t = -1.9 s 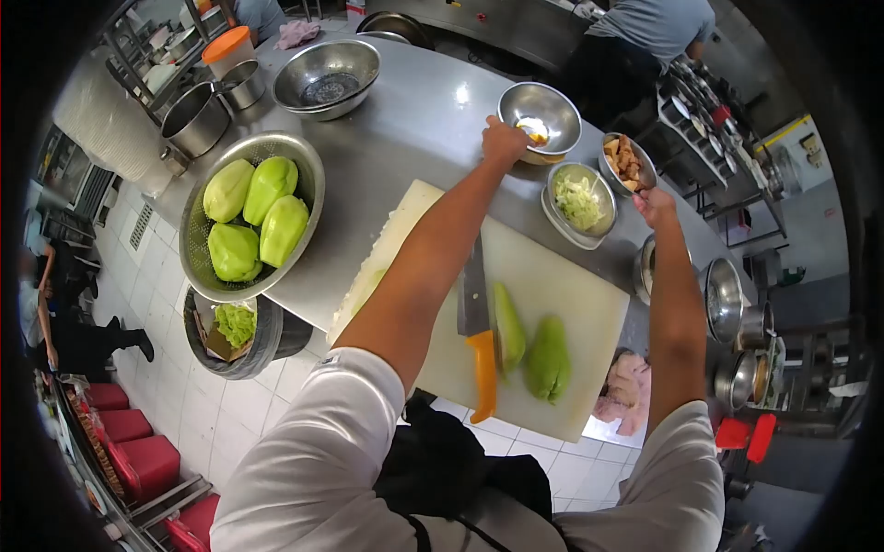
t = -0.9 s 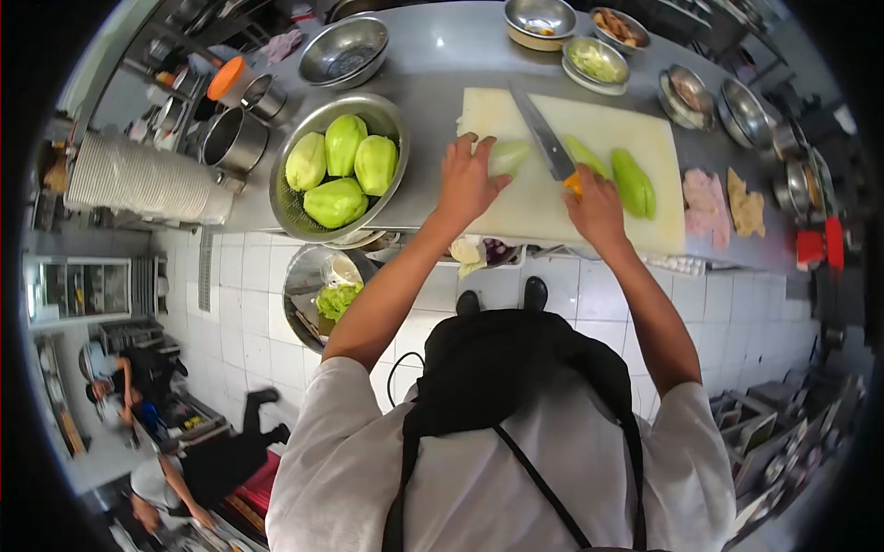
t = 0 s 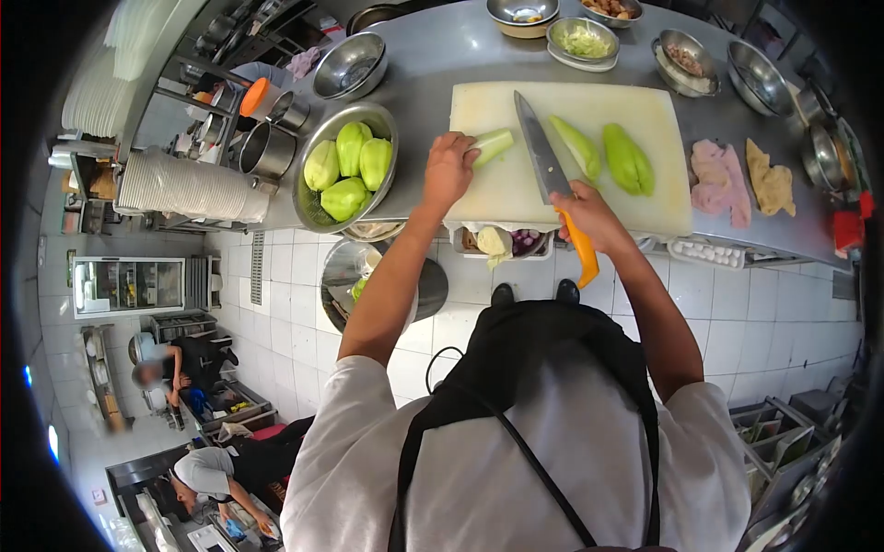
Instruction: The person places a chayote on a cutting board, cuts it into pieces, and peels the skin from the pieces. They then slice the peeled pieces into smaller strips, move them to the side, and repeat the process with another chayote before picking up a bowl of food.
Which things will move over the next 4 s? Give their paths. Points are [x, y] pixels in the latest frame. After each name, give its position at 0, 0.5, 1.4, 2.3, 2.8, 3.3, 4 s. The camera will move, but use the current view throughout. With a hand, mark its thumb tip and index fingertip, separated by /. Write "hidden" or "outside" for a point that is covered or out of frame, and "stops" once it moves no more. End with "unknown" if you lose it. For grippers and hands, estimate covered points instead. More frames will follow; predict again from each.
orange-handled kitchen knife: [554, 186] [548, 193] [538, 192] [546, 217] [546, 223] [535, 221] [588, 192]
green chayote wedge: [489, 146] [488, 149] [483, 154] [484, 161] [486, 160] [485, 152] [517, 142]
left hand: [475, 151]/[474, 140] [475, 152]/[474, 142] [475, 155]/[473, 142] [464, 168]/[465, 158] [462, 169]/[465, 159] [462, 170]/[464, 159] [530, 125]/[538, 105]
right hand: [552, 193]/[560, 190] [549, 204]/[557, 209] [538, 205]/[554, 215] [552, 234]/[556, 241] [551, 239]/[556, 244] [538, 237]/[548, 242] [601, 211]/[611, 207]

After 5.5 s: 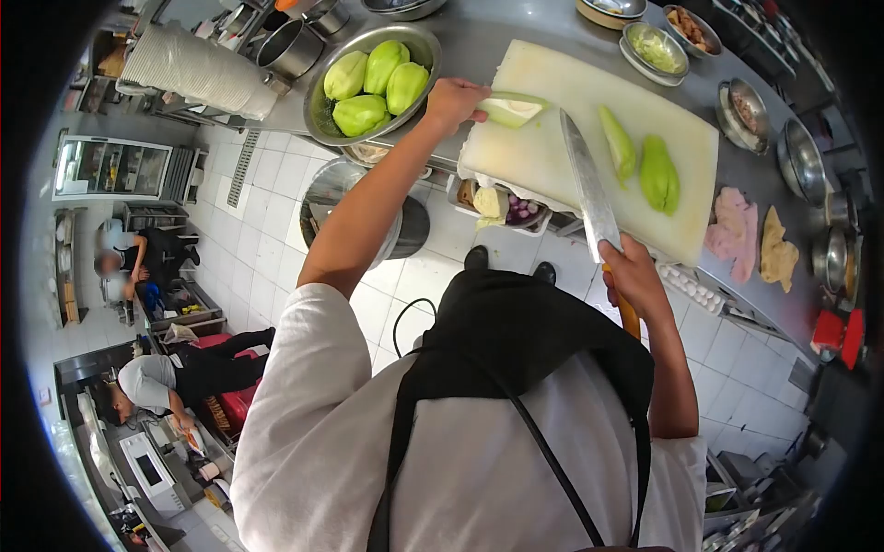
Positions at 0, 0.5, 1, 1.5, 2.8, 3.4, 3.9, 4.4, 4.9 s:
orange-handled kitchen knife: [601, 224] [591, 205] [593, 212] [584, 209] [578, 203] [579, 203] [631, 211] [609, 208] [611, 208]
green chayote wedge: [511, 109] [506, 105] [508, 106] [507, 108] [512, 118] [515, 123] [515, 127] [520, 114] [523, 116]
left hand: [491, 90]/[483, 95] [494, 103]/[486, 93] [492, 104]/[482, 89] [489, 109]/[479, 96] [501, 128]/[486, 111] [507, 136]/[489, 121] [499, 134]/[488, 120] [502, 111]/[499, 104] [508, 120]/[502, 113]
right hand: [602, 242]/[601, 251] [593, 218]/[595, 229] [593, 219]/[599, 230] [584, 215]/[586, 223] [576, 208]/[577, 208] [571, 204]/[579, 212] [643, 244]/[645, 225] [627, 244]/[627, 216] [635, 245]/[628, 209]

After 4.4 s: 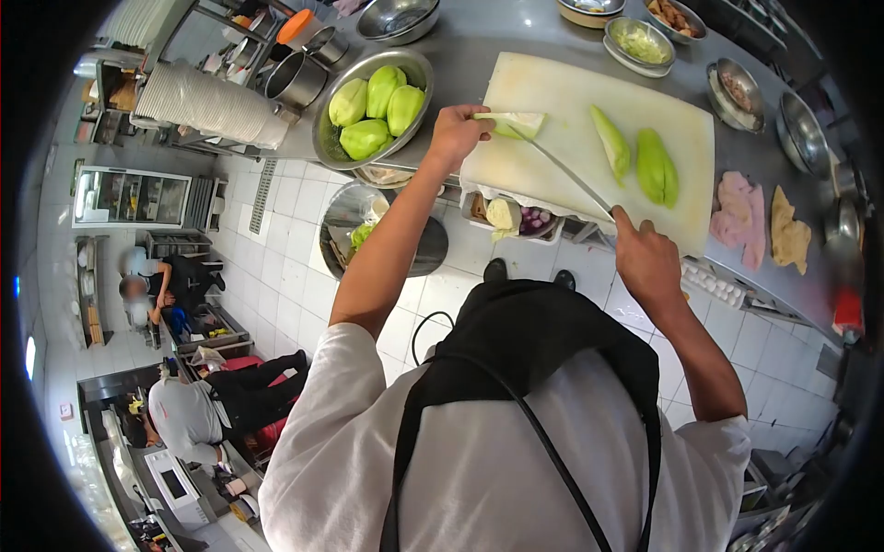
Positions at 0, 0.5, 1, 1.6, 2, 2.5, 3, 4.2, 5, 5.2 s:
orange-handled kitchen knife: [604, 206] [606, 205] [600, 188] [599, 191] [595, 178] [589, 169] [589, 188] [635, 258] [626, 240] [618, 250]
green chayote wedge: [511, 124] [514, 125] [525, 131] [532, 130] [536, 132] [529, 133] [521, 150] [504, 136] stops
pale chayote core strip: hidden hidden hidden hidden hidden [547, 125] [547, 125] [568, 111] [585, 101] [563, 92]
left hand: [494, 123]/[491, 116] [499, 131]/[494, 125] [515, 139]/[506, 133] [522, 121]/[514, 121] [523, 126]/[518, 126] [522, 121]/[516, 120] [512, 140]/[510, 141] [563, 119]/[552, 92] [570, 113]/[563, 99] [546, 91]/[537, 79]
right hand: [625, 239]/[622, 211] [633, 239]/[623, 204] [617, 220]/[610, 190] [619, 230]/[619, 202] [612, 210]/[612, 186] [605, 199]/[601, 174] [617, 225]/[608, 193] [643, 283]/[641, 289] [625, 266]/[623, 262] [616, 272]/[615, 271]

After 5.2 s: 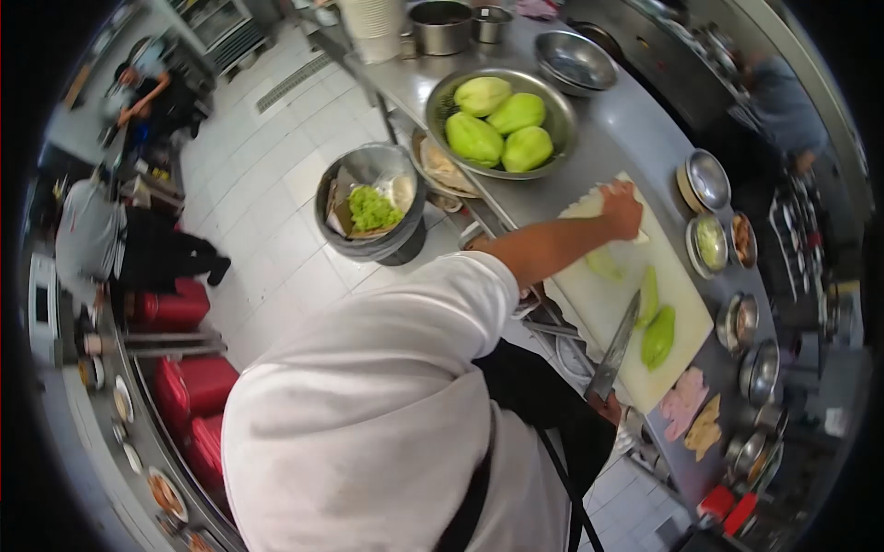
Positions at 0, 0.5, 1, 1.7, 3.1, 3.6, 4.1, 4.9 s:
orange-handled kitchen knife: [602, 379] [601, 376] [614, 358] [610, 383] [639, 406] [632, 395] [615, 361] [612, 355]
green chayote wedge: [602, 262] [602, 262] [602, 262] [609, 265] [586, 171] stops
green chayote wedge: [648, 295] [648, 295] [648, 295] [648, 295] [644, 313] [627, 282] [604, 264] [607, 264]
pale chayote core strip: [637, 235] [627, 209] [406, 144] hidden hidden hidden hidden hidden
left hand: [631, 229]/[631, 213] [605, 180]/[604, 176] [370, 149]/[369, 147] [587, 259]/[611, 256] [640, 302]/[662, 311] [621, 285]/[636, 271] [606, 272]/[602, 259] [617, 267]/[610, 240]
right hand: [591, 394]/[590, 392] [594, 381]/[589, 381] [605, 369]/[603, 368] [599, 395]/[594, 396] [628, 420]/[621, 422] [622, 412]/[627, 404] [605, 397]/[615, 380] [598, 396]/[603, 388]

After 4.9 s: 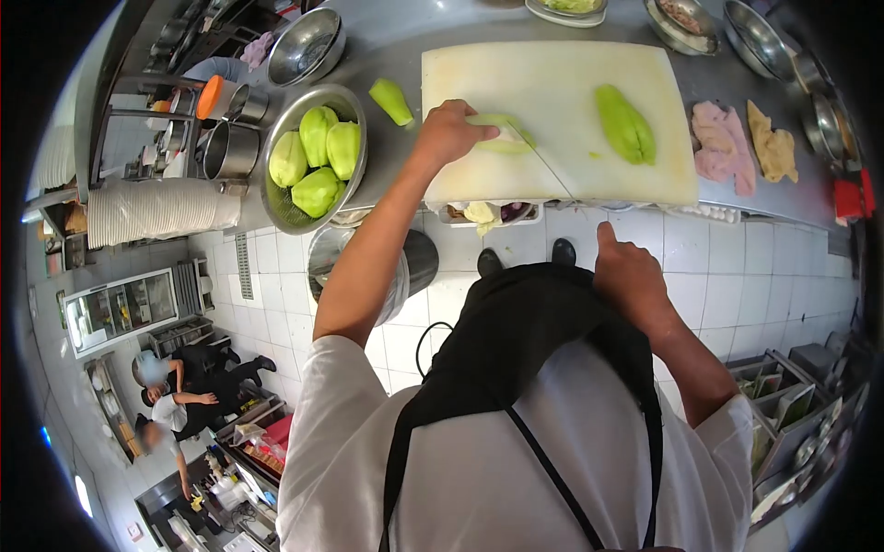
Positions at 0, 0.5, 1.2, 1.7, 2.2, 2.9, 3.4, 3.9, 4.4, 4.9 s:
orange-handled kitchen knife: [583, 207] [573, 200] [572, 223] [561, 205] [578, 192] [563, 204] [568, 195] [554, 197] [563, 179] [614, 216]
green chayote wedge: [497, 134] [488, 146] [487, 163] [487, 163] [489, 170] [493, 171] [493, 172] [480, 174] [466, 158] [450, 146]
left hand: [497, 131]/[470, 118] [482, 155]/[469, 135] [474, 177]/[465, 161] [472, 178]/[465, 161] [466, 194]/[470, 183] [495, 195]/[490, 175] [493, 199]/[486, 180] [476, 207]/[471, 189] [460, 191]/[454, 173] [549, 137]/[513, 111]
right hand: [611, 259]/[609, 244] [592, 226]/[589, 210] [607, 263]/[596, 229] [596, 246]/[580, 209] [603, 236]/[592, 204] [601, 246]/[585, 207] [593, 223]/[579, 193] [588, 233]/[577, 201] [593, 215]/[583, 194] [617, 233]/[611, 233]

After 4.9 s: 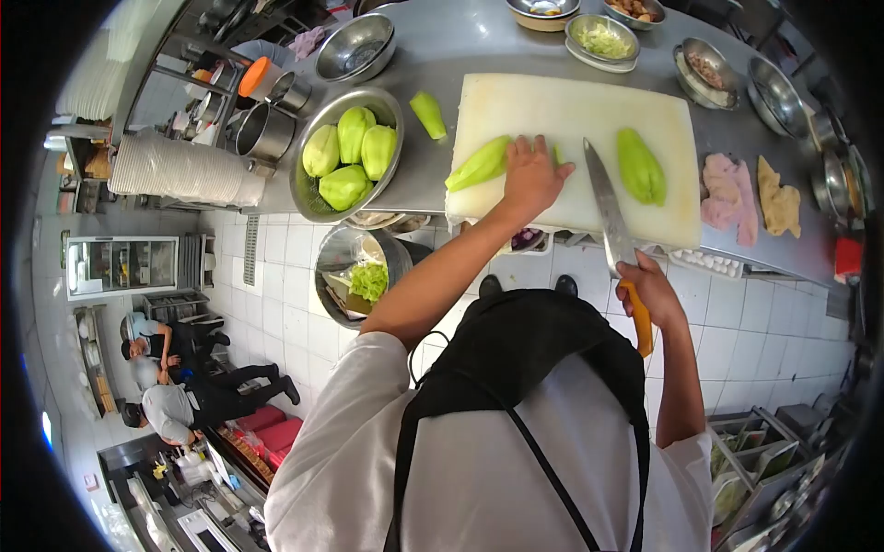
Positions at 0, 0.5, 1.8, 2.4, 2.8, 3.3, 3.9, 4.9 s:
orange-handled kitchen knife: [619, 248] [587, 242] [707, 275] [682, 255] [682, 242] [610, 234] [570, 242] [558, 187]
green chayote wedge: [479, 164] [479, 164] [479, 164] [479, 164] [478, 164] [496, 158] [483, 169] [497, 163]
green chayote wedge: [634, 168] [634, 168] [638, 170] [618, 157] [600, 164] stops
small green chayote peel scraps: [555, 156] [539, 147] hidden hidden hidden hidden hidden hidden
left hand: [569, 169]/[540, 141] [546, 158]/[537, 138] [638, 201]/[650, 172] [624, 197]/[629, 161] [520, 180]/[502, 139] [477, 176]/[488, 147] [489, 172]/[465, 153] [483, 179]/[478, 156]
right hand: [620, 264]/[614, 264] [594, 265]/[587, 260] [701, 287]/[696, 287] [680, 273]/[677, 278] [680, 263]/[677, 268] [618, 257]/[616, 256] [585, 262]/[587, 260] [556, 190]/[567, 203]

